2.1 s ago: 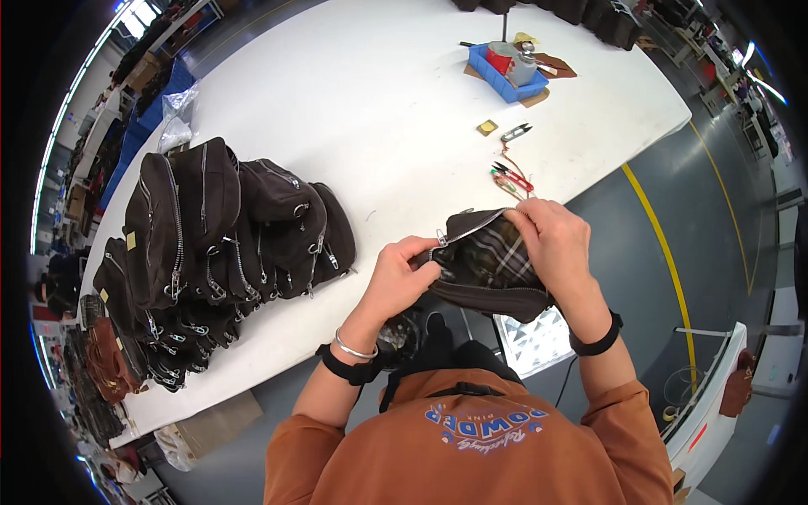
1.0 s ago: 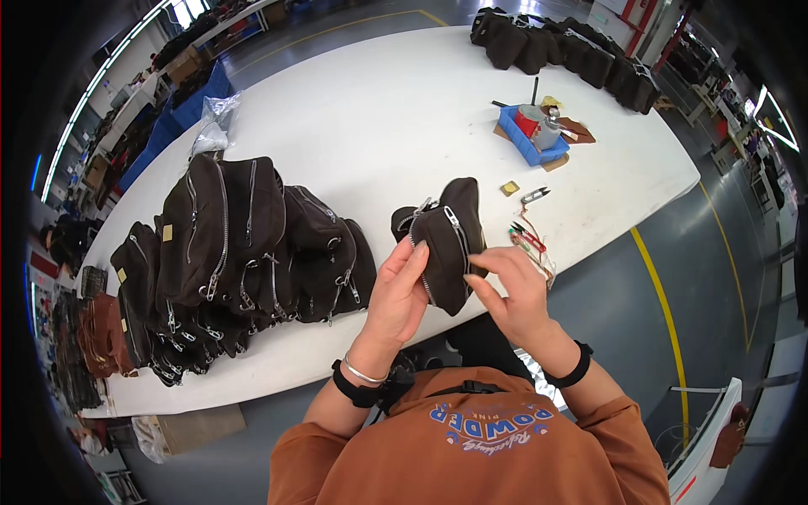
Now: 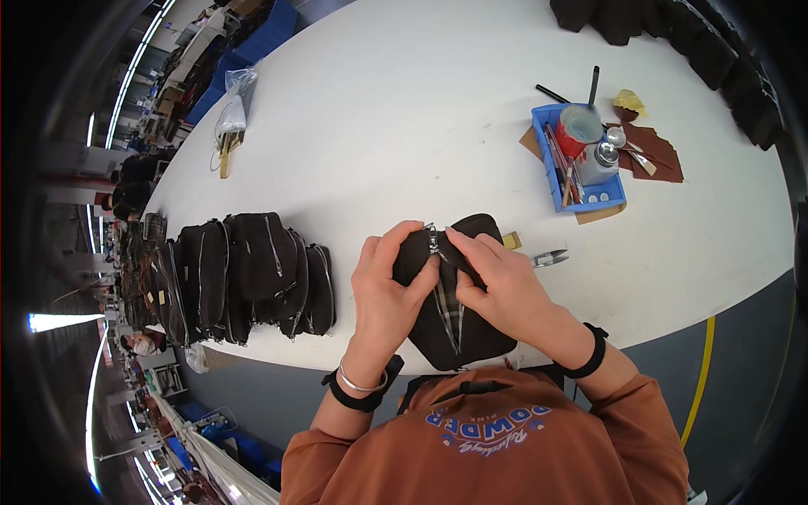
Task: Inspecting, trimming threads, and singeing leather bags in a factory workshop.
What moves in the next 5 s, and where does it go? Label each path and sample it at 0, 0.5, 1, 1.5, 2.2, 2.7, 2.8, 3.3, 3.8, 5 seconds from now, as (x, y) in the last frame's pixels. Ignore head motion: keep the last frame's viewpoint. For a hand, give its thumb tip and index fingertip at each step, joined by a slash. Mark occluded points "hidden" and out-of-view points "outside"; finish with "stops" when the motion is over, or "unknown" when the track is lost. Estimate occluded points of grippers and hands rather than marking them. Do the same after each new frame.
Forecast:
dark brown zippered bag: (454, 297) (423, 349) (347, 322) (347, 339) (380, 341) (390, 344) (392, 338) (402, 286) (405, 286) (380, 318)
left hand: (428, 261)/(417, 226) (390, 301)/(392, 305) (340, 331)/(327, 309) (347, 355)/(331, 325) (344, 341)/(340, 305) (330, 309)/(339, 283) (330, 303)/(340, 277) (376, 319)/(387, 292) (360, 310)/(380, 291) (341, 304)/(387, 313)
right hand: (466, 276)/(454, 232) (411, 296)/(401, 279) (376, 340)/(356, 322) (388, 356)/(353, 362) (417, 315)/(411, 297) (412, 293)/(412, 273) (412, 284)/(412, 265) (440, 238)/(443, 225) (455, 242)/(453, 229) (406, 292)/(429, 244)

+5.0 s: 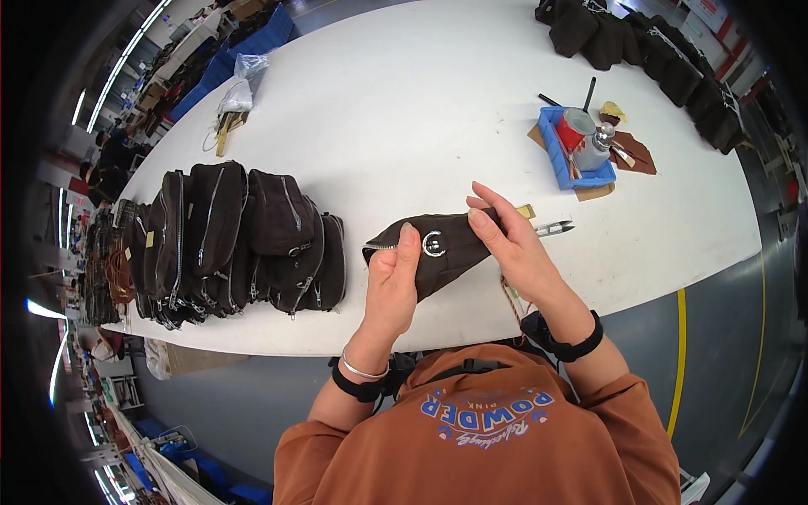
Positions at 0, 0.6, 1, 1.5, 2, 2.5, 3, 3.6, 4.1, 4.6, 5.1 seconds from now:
dark brown zippered bag: (436, 250) (432, 251) (415, 249) (425, 242) (418, 242) (443, 249) (441, 253) (451, 272) (450, 272) (432, 273) (451, 237)
left hand: (404, 227)/(445, 243) (404, 230)/(445, 224) (343, 212)/(401, 197) (358, 237)/(407, 211) (351, 225)/(400, 205) (395, 222)/(445, 213) (388, 217)/(437, 208) (393, 217)/(457, 226) (365, 212)/(447, 215) (347, 225)/(419, 220) (437, 272)/(452, 261)
right hand: (473, 215)/(477, 189) (467, 206)/(462, 187) (450, 270)/(451, 220) (446, 277)/(462, 203) (459, 260)/(463, 213) (492, 208)/(469, 197) (497, 205)/(458, 206) (512, 196)/(464, 208) (510, 236)/(482, 206) (489, 252)/(476, 221) (496, 250)/(501, 187)

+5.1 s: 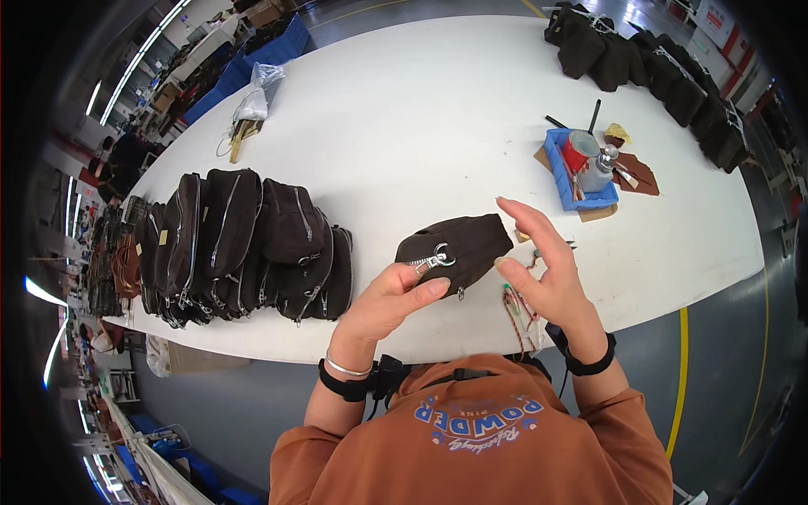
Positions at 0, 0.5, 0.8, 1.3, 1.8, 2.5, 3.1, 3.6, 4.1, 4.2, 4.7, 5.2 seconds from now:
dark brown zippered bag: (457, 252) (482, 262) (486, 242) (491, 235) (487, 234) (511, 235) (518, 238) (565, 244) (688, 231) (690, 226) (685, 224) (688, 220)
left hand: (442, 285)/(457, 276) (479, 277)/(485, 282) (419, 197)/(445, 193) (457, 232)/(480, 229) (456, 247)/(490, 245) (484, 305)/(499, 275) (487, 268)/(494, 246) (534, 236)/(547, 233) (494, 230)/(499, 222) (486, 230)/(489, 223) (507, 225)/(507, 221) (573, 219)/(568, 214)
right hand: (499, 265)/(506, 206) (493, 290)/(492, 223) (532, 243)/(513, 227) (556, 236)/(527, 227) (555, 242)/(530, 222) (581, 266)/(565, 218) (580, 271)/(572, 220) (610, 261)/(586, 250) (707, 269)/(700, 255) (706, 265)/(701, 253) (697, 260)/(692, 250) (702, 256)/(694, 245)

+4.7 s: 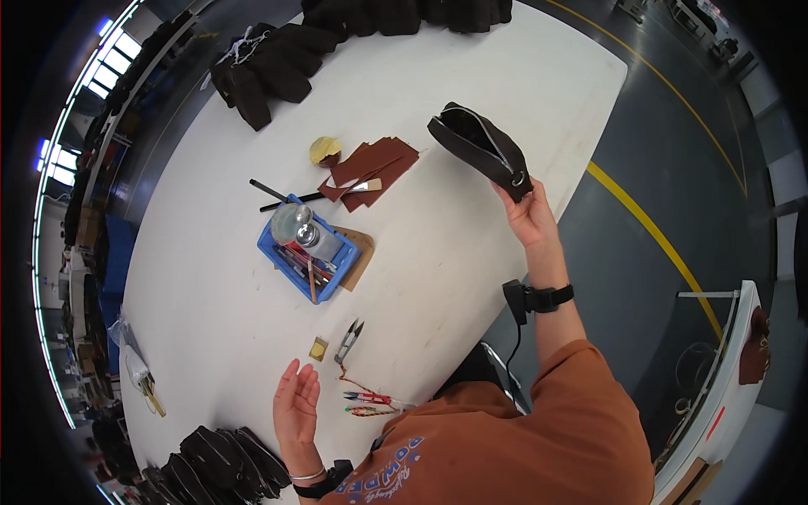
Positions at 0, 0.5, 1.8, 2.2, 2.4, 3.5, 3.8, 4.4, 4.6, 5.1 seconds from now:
dark brown zippered bag: (481, 151) (476, 150) (462, 252) (460, 256) (454, 255) (427, 283) (422, 285) (412, 291) (412, 296) (401, 322)
left hand: (290, 377)/(295, 361) (315, 344)/(316, 329) (455, 292)/(448, 286) (425, 308)/(427, 317) (437, 355)/(427, 317) (428, 285)/(428, 322) (426, 282)/(430, 320) (426, 276)/(441, 275) (424, 279)/(447, 288) (405, 300)/(430, 301)
right hand: (528, 175)/(514, 170) (526, 173)/(507, 168) (507, 252)/(493, 250) (509, 248)/(494, 254) (504, 248)/(487, 248) (461, 278)/(468, 298) (465, 272)/(469, 293) (462, 278)/(466, 293) (462, 277)/(462, 293) (443, 308)/(448, 311)

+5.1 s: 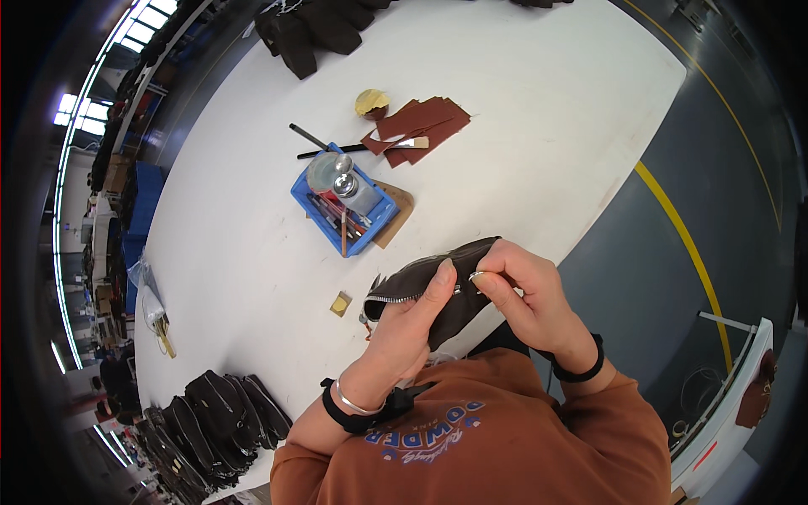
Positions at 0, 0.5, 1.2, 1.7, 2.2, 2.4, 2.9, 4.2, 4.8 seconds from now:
dark brown zippered bag: (432, 288) (367, 343) (289, 424) (277, 432) (292, 411) (293, 411) (288, 419) (275, 421) (275, 420)
silver thread snips: (374, 288) (374, 288) (374, 288) (374, 288) (381, 289) (389, 286) (394, 263) (308, 416) (309, 418)
left hand: (439, 265)/(464, 270) (341, 313)/(394, 308) (319, 421)/(314, 402) (311, 427)/(292, 415) (305, 404)/(299, 393) (310, 405)/(301, 393) (309, 415)/(299, 402) stops
right hand: (478, 279)/(483, 284) (400, 321)/(413, 325) (313, 407)/(321, 406) (311, 415)/(303, 406) (382, 289)/(384, 274) (383, 282)/(388, 269) (399, 279)/(388, 247) (328, 419)/(306, 411) unknown

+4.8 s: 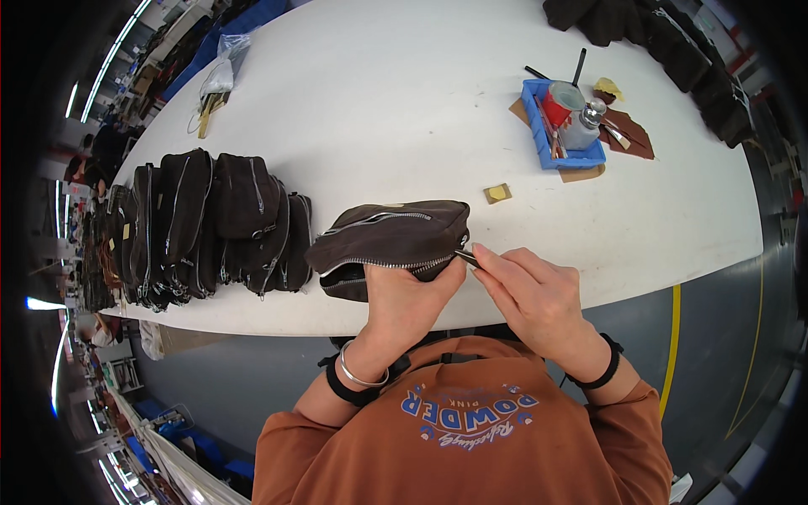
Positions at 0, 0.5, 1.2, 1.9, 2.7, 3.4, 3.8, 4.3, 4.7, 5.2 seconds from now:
dark brown zippered bag: (388, 244) (381, 244) (404, 243) (409, 246) (438, 240) (401, 238) (401, 238) (432, 221) (441, 220) (459, 212)
silver thread snips: (470, 263) (476, 265) (511, 270) (490, 278) (542, 249) (474, 253) (476, 254) (540, 202) (523, 218) (535, 191)
left hand: (455, 258)/(456, 245) (460, 264)/(458, 260) (469, 262)/(466, 245) (470, 274)/(478, 250) (470, 259)/(469, 232) (463, 259)/(463, 237) (465, 259)/(466, 235) (388, 192)/(414, 180) (444, 234)/(453, 227) (411, 187)/(445, 186)

